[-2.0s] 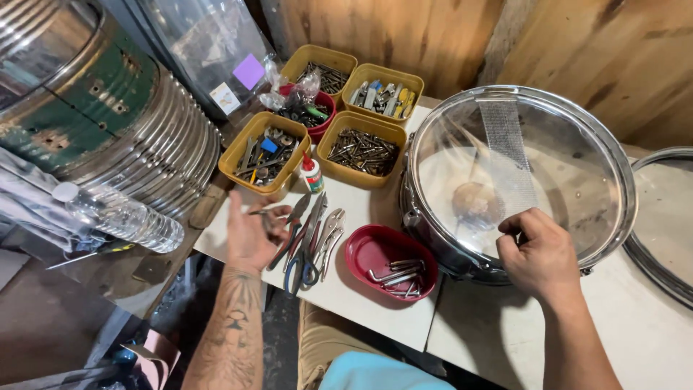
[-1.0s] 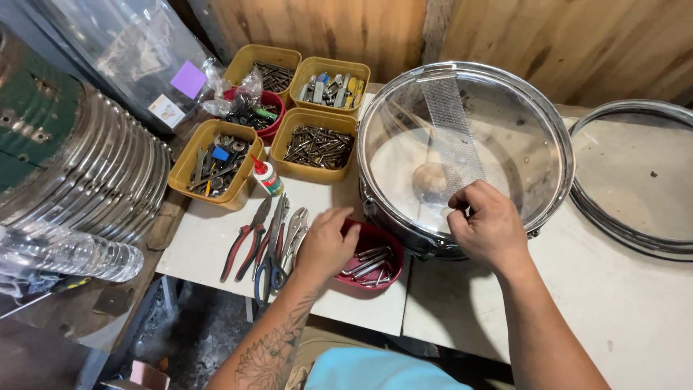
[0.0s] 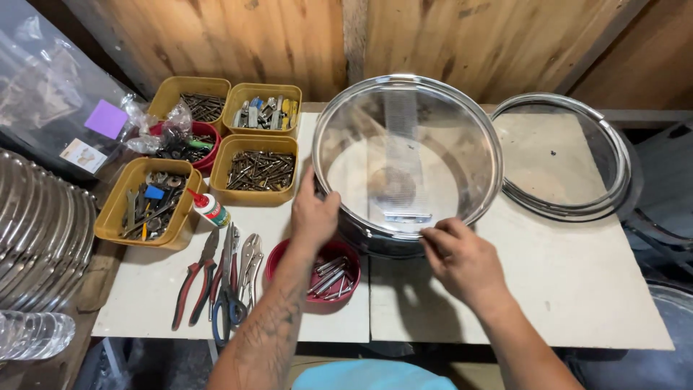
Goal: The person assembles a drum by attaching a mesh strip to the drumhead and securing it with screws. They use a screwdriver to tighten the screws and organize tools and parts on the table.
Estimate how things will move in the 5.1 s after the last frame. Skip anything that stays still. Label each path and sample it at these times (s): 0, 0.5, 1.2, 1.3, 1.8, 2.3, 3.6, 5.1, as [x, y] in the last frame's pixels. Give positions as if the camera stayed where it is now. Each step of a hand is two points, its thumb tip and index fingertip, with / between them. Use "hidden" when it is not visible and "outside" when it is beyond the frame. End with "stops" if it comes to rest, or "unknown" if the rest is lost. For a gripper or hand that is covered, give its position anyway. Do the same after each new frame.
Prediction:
snare drum with clear head: [406, 163] [423, 169] stops
small metal hex key: hidden hidden hidden hidden hidden hidden [287, 207] [352, 207]
left hand: [338, 199]/[313, 165] [349, 232]/[343, 219] [348, 228]/[349, 224] [348, 228]/[349, 225] [364, 230]/[359, 220] [371, 254]/[377, 245] [284, 214]/[281, 209] [349, 213]/[354, 203]
right hand: [425, 246]/[423, 235] [449, 184]/[450, 178] [443, 179]/[441, 176] [443, 179]/[441, 176] [440, 180]/[420, 166] [371, 232]/[362, 191] [425, 189]/[430, 179] [426, 187]/[431, 179]

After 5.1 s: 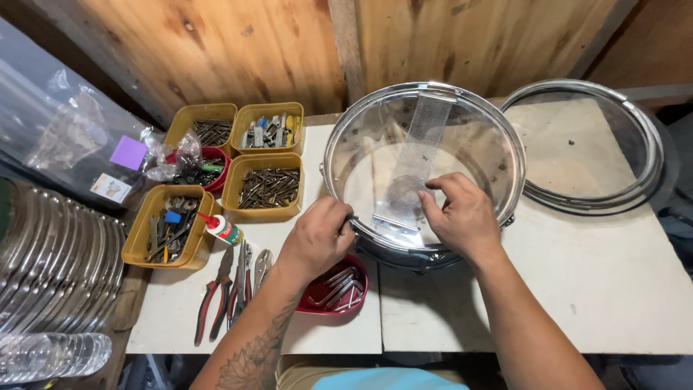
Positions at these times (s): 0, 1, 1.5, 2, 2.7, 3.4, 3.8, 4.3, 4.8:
snare drum with clear head: [423, 173] [423, 173] [423, 173] [421, 175] [392, 170] [389, 171] [381, 172] stops
red oval tray of wrenches: [325, 285] [325, 285] [325, 285] [325, 285] [325, 285] [406, 314] [482, 276] [499, 237] [498, 233]
left hand: [345, 224]/[350, 214] [353, 230]/[349, 231] [332, 213]/[316, 240] [343, 225]/[342, 197] [358, 244]/[345, 226] [361, 249]/[345, 224] [382, 257]/[360, 241] [423, 255]/[387, 251] [408, 190]/[396, 169]
right hand: [422, 193]/[427, 184] [420, 191]/[425, 184] [420, 193]/[424, 185] [445, 265]/[480, 242] [359, 325]/[353, 303] [449, 337]/[444, 319] [517, 310]/[522, 288] [506, 247]/[525, 231] [416, 245]/[429, 227]

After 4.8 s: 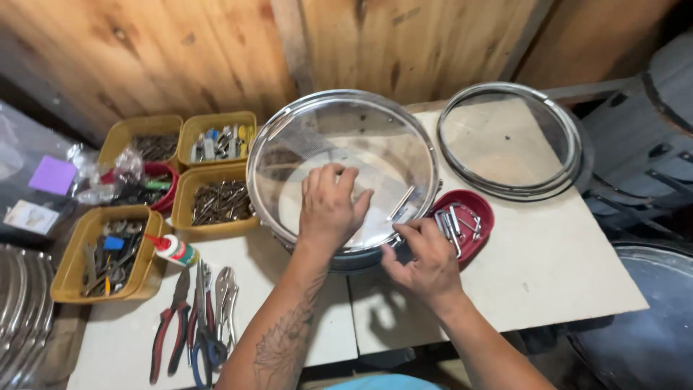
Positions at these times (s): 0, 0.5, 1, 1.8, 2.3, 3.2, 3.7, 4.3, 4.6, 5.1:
small metal hex key: hidden hidden hidden [377, 201] [375, 201] [364, 200] [369, 194] [376, 185] [399, 165] [441, 177]
left hand: [368, 194]/[356, 174] [364, 197]/[353, 179] [403, 250]/[409, 244] [378, 201]/[379, 196] [376, 201]/[375, 195] [363, 214]/[360, 198] [361, 219]/[361, 210] [378, 192]/[381, 176] [406, 172]/[410, 156] [441, 180]/[449, 169]
right hand: [382, 246]/[393, 228] [419, 239]/[424, 231] [389, 253]/[395, 255] [394, 256]/[397, 252] [394, 256]/[398, 251] [392, 254]/[399, 250] [394, 254]/[401, 248] [391, 259]/[404, 234] [391, 246]/[396, 236] [403, 236]/[411, 235]

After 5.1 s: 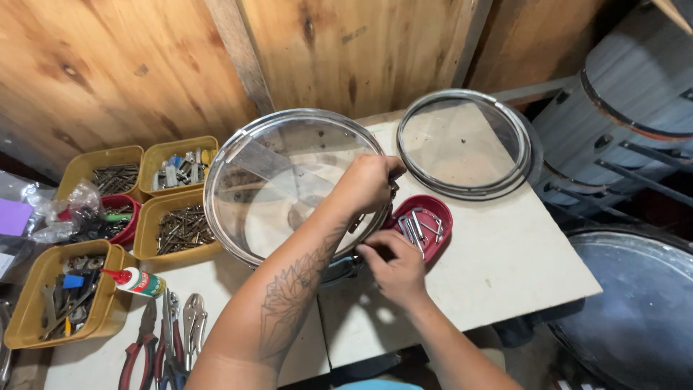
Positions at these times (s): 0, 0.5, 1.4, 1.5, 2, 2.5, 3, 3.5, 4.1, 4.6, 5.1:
small metal hex key: [394, 183] hidden hidden hidden hidden hidden hidden hidden hidden hidden [333, 180]
L-shaped chrome socket wrench: hidden hidden [414, 221] [415, 224] [398, 207] hidden hidden hidden hidden hidden [398, 201]
left hand: [394, 186]/[401, 175] [395, 188]/[397, 195] [396, 179]/[397, 185] [399, 189]/[396, 190] [401, 172]/[386, 175] [400, 181]/[401, 179] [402, 179]/[402, 172] [407, 181]/[411, 173] [410, 178]/[415, 163] [402, 171]/[394, 170] [337, 184]/[333, 181]
right hand: [358, 245]/[365, 243] [357, 262]/[359, 252] [411, 234]/[419, 227] [407, 232]/[414, 221] [397, 211]/[392, 199] [397, 210]/[393, 203] [393, 212]/[393, 205] [394, 212]/[395, 205] [396, 212]/[395, 206] [393, 212]/[393, 201] [392, 210]/[389, 200]

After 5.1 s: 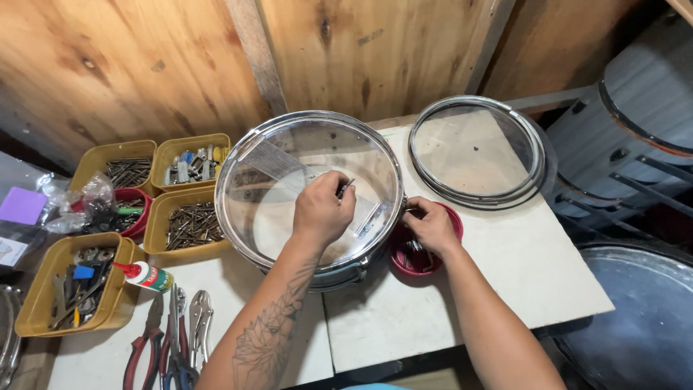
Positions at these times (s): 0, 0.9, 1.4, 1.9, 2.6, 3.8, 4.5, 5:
small metal hex key: [346, 185] [347, 185] [347, 185] [350, 186] [353, 187] hidden [258, 182] [402, 198]
L-shaped chrome socket wrench: [410, 208] [410, 207] [413, 204] [414, 190] [415, 181] [399, 204] hidden hidden
left hand: [350, 190]/[346, 186] [352, 190]/[345, 187] [351, 191]/[344, 188] [354, 193]/[347, 189] [356, 194]/[349, 190] [361, 241]/[363, 228] [258, 189]/[257, 181] [379, 215]/[399, 198]
right hand: [404, 217]/[401, 207] [405, 211]/[406, 197] [412, 209]/[407, 193] [422, 181]/[421, 177] [411, 184]/[420, 166] [392, 228]/[388, 213] [315, 298]/[322, 262] [323, 321]/[324, 309]

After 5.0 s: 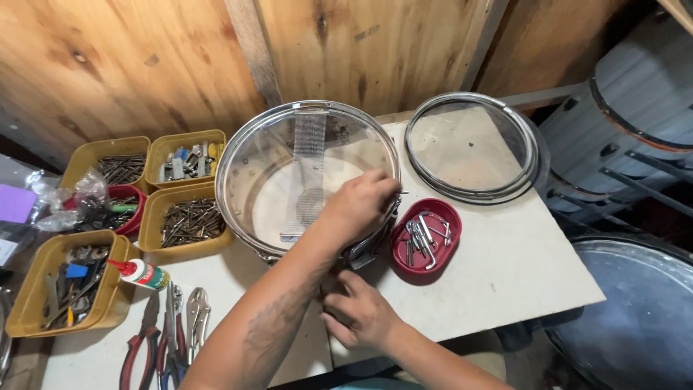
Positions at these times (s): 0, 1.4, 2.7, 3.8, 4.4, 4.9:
L-shaped chrome socket wrench: hidden [423, 226] [406, 193] [393, 200] [400, 192] [402, 193]
left hand: [377, 210]/[397, 192] [394, 184]/[384, 190] [374, 207]/[369, 206] stops
right hand: [323, 315]/[325, 303] [411, 223]/[412, 213] [394, 196]/[413, 197] [393, 205]/[387, 196] [393, 207]/[394, 204] [392, 202]/[395, 174]

